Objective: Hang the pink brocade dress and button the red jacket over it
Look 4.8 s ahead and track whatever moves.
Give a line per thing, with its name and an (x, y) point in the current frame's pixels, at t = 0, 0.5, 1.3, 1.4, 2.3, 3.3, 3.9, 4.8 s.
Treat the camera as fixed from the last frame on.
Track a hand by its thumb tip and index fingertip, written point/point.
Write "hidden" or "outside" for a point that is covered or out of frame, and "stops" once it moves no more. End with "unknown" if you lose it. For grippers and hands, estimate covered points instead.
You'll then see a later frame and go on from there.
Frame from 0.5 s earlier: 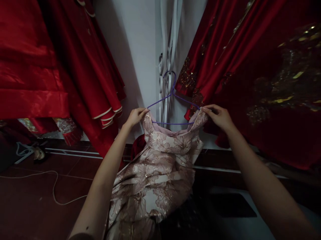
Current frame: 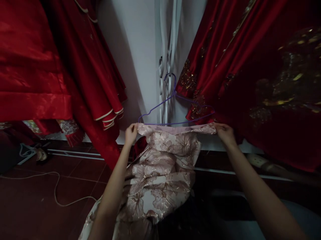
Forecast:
left hand: (137, 126)/(139, 127) (154, 124)/(157, 121) (172, 138)/(176, 129) (172, 139)/(177, 129) (141, 125)/(141, 128) (131, 123)/(129, 120) (146, 116)/(146, 111) (141, 144)/(140, 143)

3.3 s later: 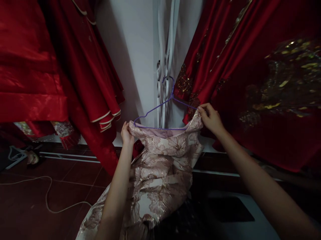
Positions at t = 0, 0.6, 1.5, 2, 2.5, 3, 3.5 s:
red jacket with gold clasps: (137, 149) (137, 149) (138, 147) (135, 143) (132, 134) (141, 135) (145, 138)
left hand: (128, 124)/(127, 121) (144, 118)/(144, 112) (138, 145)/(137, 144) (135, 137)/(131, 133) (136, 116)/(134, 118) (158, 103)/(158, 104) (164, 106)/(159, 102)
right hand: (199, 109)/(198, 109) (195, 111)/(194, 112) (194, 111)/(194, 113) (194, 111)/(194, 113) (194, 112)/(197, 115) (193, 114)/(196, 117) unknown

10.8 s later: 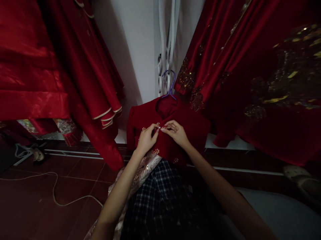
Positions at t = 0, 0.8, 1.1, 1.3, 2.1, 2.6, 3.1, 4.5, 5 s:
left hand: (159, 131)/(160, 129) (164, 132)/(163, 132) (162, 130)/(159, 127) (163, 130)/(159, 126) (163, 131)/(164, 130) (163, 134)/(164, 129) (156, 130)/(166, 130) (147, 138)/(148, 132) (147, 136)/(148, 132)
right hand: (163, 131)/(166, 127) (167, 128)/(166, 123) (167, 128)/(166, 124) (166, 128)/(165, 123) (165, 130)/(166, 125) (165, 128)/(169, 122) (163, 151)/(165, 140) (150, 139)/(150, 133) (150, 136)/(150, 133)

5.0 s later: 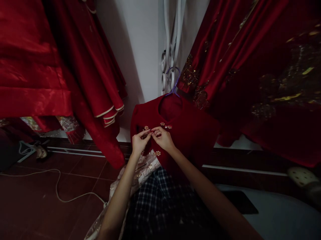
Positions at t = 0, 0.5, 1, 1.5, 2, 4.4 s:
left hand: (150, 135)/(150, 131) (149, 134)/(150, 131) (147, 145)/(149, 140) (145, 147)/(138, 137) (143, 146)/(142, 143) unknown
right hand: (153, 135)/(152, 131) (152, 132)/(152, 131) (158, 149)/(157, 147) (160, 158)/(161, 153) (157, 153)/(157, 150) (156, 147)/(154, 145)

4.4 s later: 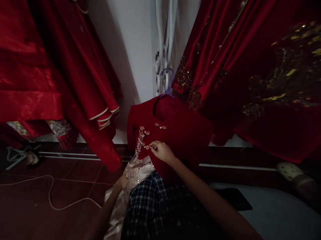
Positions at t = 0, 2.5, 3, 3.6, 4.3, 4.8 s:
red jacket with gold clasps: (170, 136) (162, 138) (162, 138) (162, 138) (161, 137) (161, 135)
pink brocade dress: hidden hidden (168, 202) (157, 204) (168, 207) (168, 207)

